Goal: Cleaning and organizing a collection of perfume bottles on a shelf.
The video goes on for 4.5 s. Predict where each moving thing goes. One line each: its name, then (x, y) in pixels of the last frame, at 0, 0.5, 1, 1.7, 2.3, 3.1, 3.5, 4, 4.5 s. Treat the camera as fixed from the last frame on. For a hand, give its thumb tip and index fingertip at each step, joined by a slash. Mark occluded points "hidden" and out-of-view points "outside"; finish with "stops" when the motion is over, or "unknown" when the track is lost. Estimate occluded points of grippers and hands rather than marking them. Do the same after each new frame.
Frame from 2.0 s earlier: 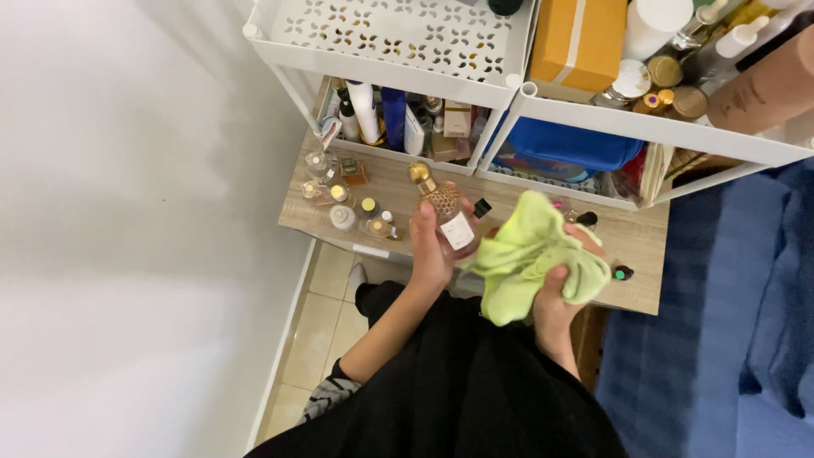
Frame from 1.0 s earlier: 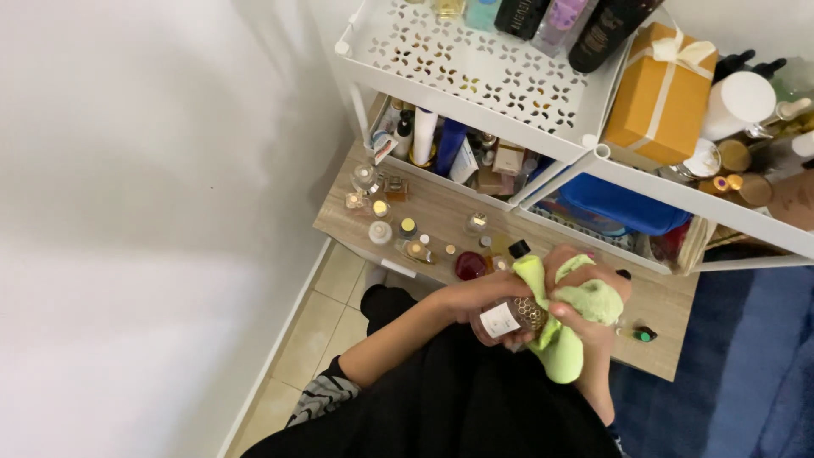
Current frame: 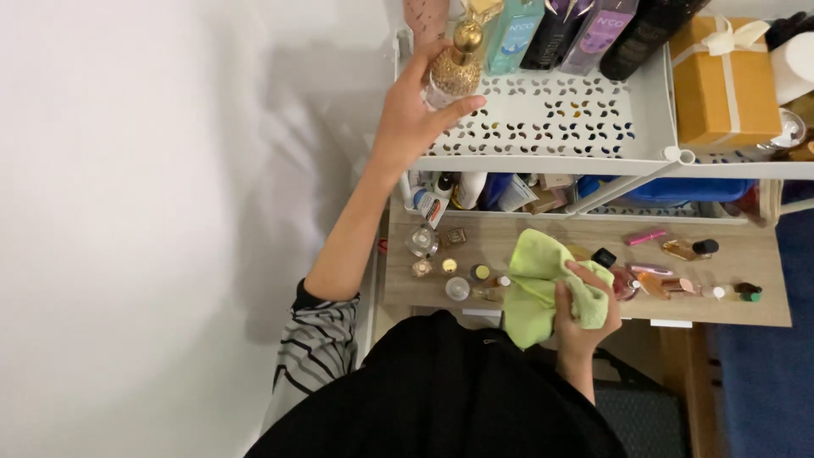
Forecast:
light green cloth: (547, 286) (562, 301) (551, 303) (559, 308) (691, 356) (703, 406) (704, 401) (736, 396) outside
gold honeycomb perfume bottle: (455, 71) (436, 54) (438, 50) (441, 72) stops
left hand: (477, 101)/(445, 45) (453, 83)/(432, 30) (444, 77)/(425, 34) (411, 84)/(396, 50) (423, 253)/(421, 223) (434, 254)/(427, 225) (436, 258)/(427, 222) (450, 254)/(436, 228) (580, 269)/(593, 243)
right hand: (556, 280)/(572, 266) (578, 293)/(596, 283) (560, 294)/(577, 282) (565, 298)/(584, 287) (718, 358)/(749, 365) (735, 415)/(757, 421) (731, 409)/(750, 410) (765, 400)/(784, 403) outside

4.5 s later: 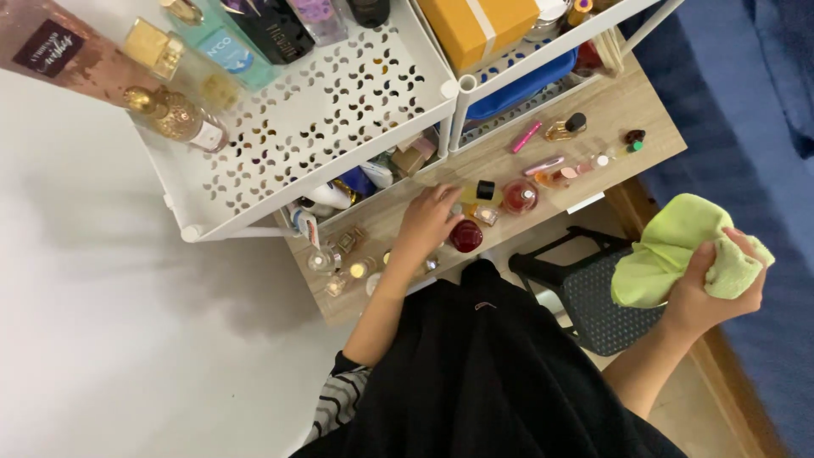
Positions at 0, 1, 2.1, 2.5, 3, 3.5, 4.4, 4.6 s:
light green cloth: (687, 251) (577, 191) (360, 304) (395, 323) (374, 298) (435, 310) (317, 338) (313, 333)
clear round perfume bottle with silver band: (326, 258) (318, 257) (319, 304) (360, 286) (361, 298) (372, 285) (346, 291) (337, 299)
left hand: (459, 219)/(458, 189) (331, 263)/(298, 241) (333, 336)/(274, 281) (375, 313)/(307, 277) (379, 330)/(316, 279) (382, 329)/(335, 274) (315, 336)/(316, 253) (300, 348)/(313, 257)
right hand: (704, 241)/(723, 236) (592, 179)/(602, 167) (377, 340)/(368, 281) (397, 240)/(368, 238) (392, 325)/(353, 269) (417, 224)/(385, 238) (316, 388)/(298, 324) (306, 378)/(279, 346)

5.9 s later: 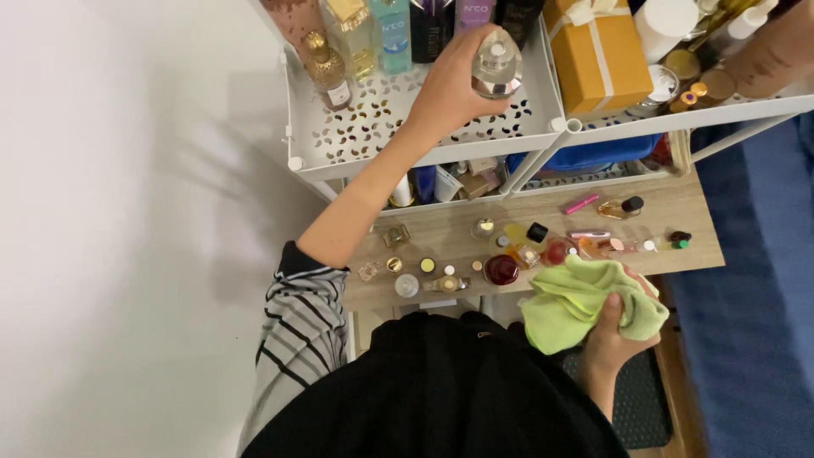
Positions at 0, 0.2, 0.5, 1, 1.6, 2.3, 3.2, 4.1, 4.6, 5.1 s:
light green cloth: (585, 302) (609, 306) (617, 303) (608, 297) (633, 301) (699, 319) (720, 291) (686, 287) (655, 324) (661, 297)
dark red perfume bottle: (501, 268) (501, 268) (501, 268) (501, 268) (501, 268) (501, 268) (507, 266) (578, 279) (658, 298) (660, 287)
left hand: (509, 103)/(496, 31) (504, 101)/(511, 30) (507, 96)/(501, 31) (500, 89)/(495, 17) (496, 89)/(496, 20) (501, 299)/(494, 253) (502, 286)/(491, 244) (568, 297)/(527, 249) (634, 320)/(612, 258) (636, 311)/(602, 249)
right hand: (610, 289)/(630, 273) (632, 292)/(649, 278) (641, 288)/(658, 274) (629, 283)/(645, 270) (655, 288)/(667, 275) (750, 316)/(755, 305) (766, 280)/(769, 268) (717, 298)/(729, 261) (695, 297)/(635, 250) (652, 321)/(646, 245)

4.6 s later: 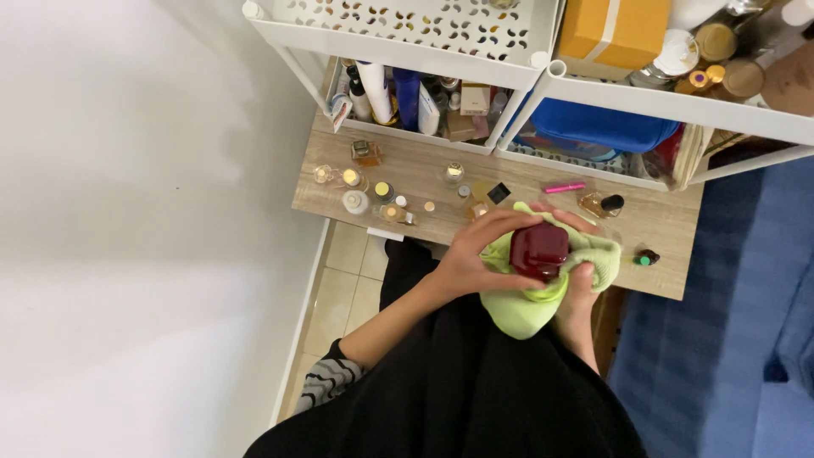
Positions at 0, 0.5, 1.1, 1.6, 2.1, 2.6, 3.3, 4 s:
light green cloth: (541, 290) (567, 274) (516, 313) (520, 284) (445, 192) (440, 179) (483, 200) (484, 209)
dark red perfume bottle: (538, 251) (540, 239) (515, 262) (489, 240) (430, 153) (292, 15) outside outside
left hand: (533, 289)/(533, 219) (537, 279)/(527, 205) (505, 300)/(537, 226) (504, 295)/(521, 223) (438, 190)/(439, 141) (315, 49)/(299, 4) (307, 7)/outside (305, 19)/outside
right hand: (583, 268)/(558, 214) (544, 290)/(578, 220) (567, 224)/(508, 215) (564, 228)/(550, 203) (401, 204)/(441, 167) (429, 177)/(452, 163) (479, 187)/(504, 176) (478, 200)/(498, 184)

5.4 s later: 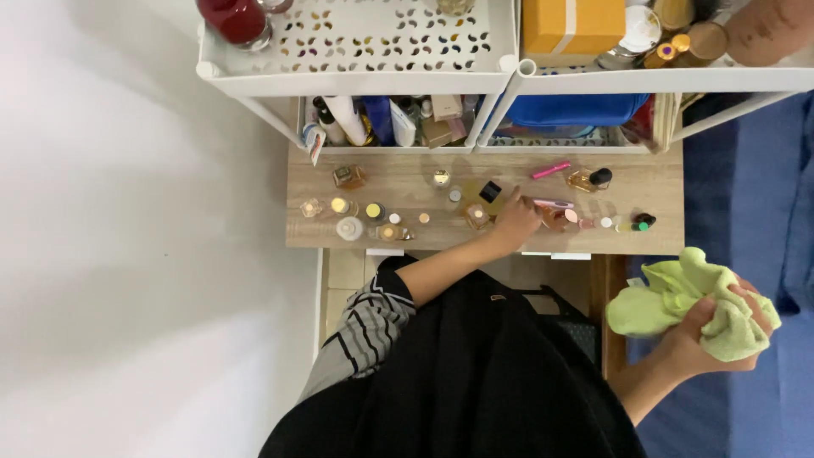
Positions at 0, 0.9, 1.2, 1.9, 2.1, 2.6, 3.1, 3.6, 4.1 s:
light green cloth: (691, 303) (699, 287) (641, 287) (555, 274) (589, 241) (469, 227) (435, 224) (493, 232) (486, 233)
round pink perfume bottle with silver nozzle: (524, 214) (556, 230) (590, 255) (523, 227) (500, 231) (451, 208) (395, 130) (385, 8) (379, 15)
left hand: (532, 218)/(529, 209) (553, 266)/(564, 205) (602, 310)/(606, 225) (550, 267)/(530, 205) (519, 262)/(481, 183) (437, 244)/(396, 168) (366, 120)/(367, 80) (391, 14)/outside (371, 38)/outside
right hand: (707, 295)/(741, 292) (721, 298)/(751, 279) (675, 315)/(661, 244) (580, 241)/(587, 219) (605, 276)/(608, 206) (426, 234)/(462, 196) (415, 272)/(439, 231) (486, 242)/(511, 213) (474, 232)/(494, 208)

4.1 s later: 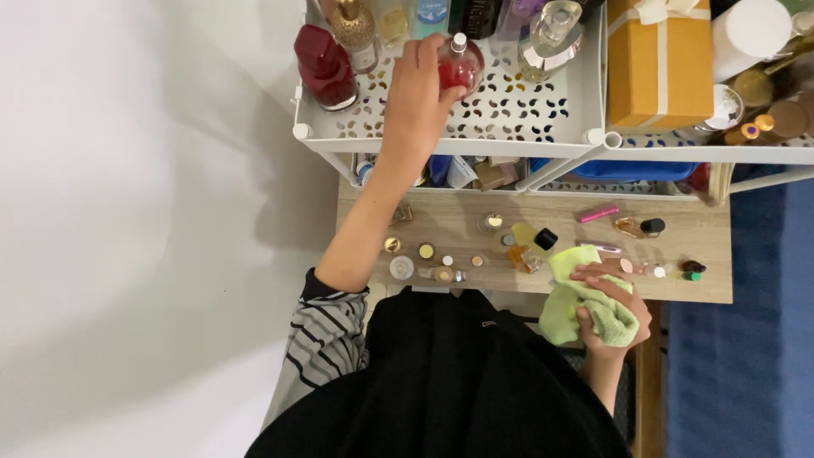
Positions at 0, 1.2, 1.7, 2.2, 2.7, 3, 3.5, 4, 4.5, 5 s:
light green cloth: (585, 302) (593, 305) (626, 324) (608, 306) (607, 310) (611, 312) (588, 295) (594, 354) (603, 359) (646, 327)
square amber perfume bottle: (404, 212) (404, 212) (403, 212) (402, 211) (412, 217) (416, 216) (542, 281) (599, 336) (599, 325) (633, 322)
left hand: (461, 95)/(441, 40) (413, 223)/(419, 205) (423, 217)/(431, 197) (404, 229)/(403, 200) (413, 227)/(412, 206) (419, 226)/(418, 205) (555, 302)/(555, 258) (602, 357)/(613, 314) (609, 356)/(602, 313) (645, 358)/(630, 307)
right hand: (573, 301)/(592, 276) (586, 299)/(607, 278) (621, 317)/(645, 300) (602, 301)/(625, 284) (602, 300)/(625, 285) (606, 304)/(628, 289) (558, 348)/(621, 289) (656, 318)/(606, 289) (645, 316)/(611, 280) (642, 319)/(650, 291)

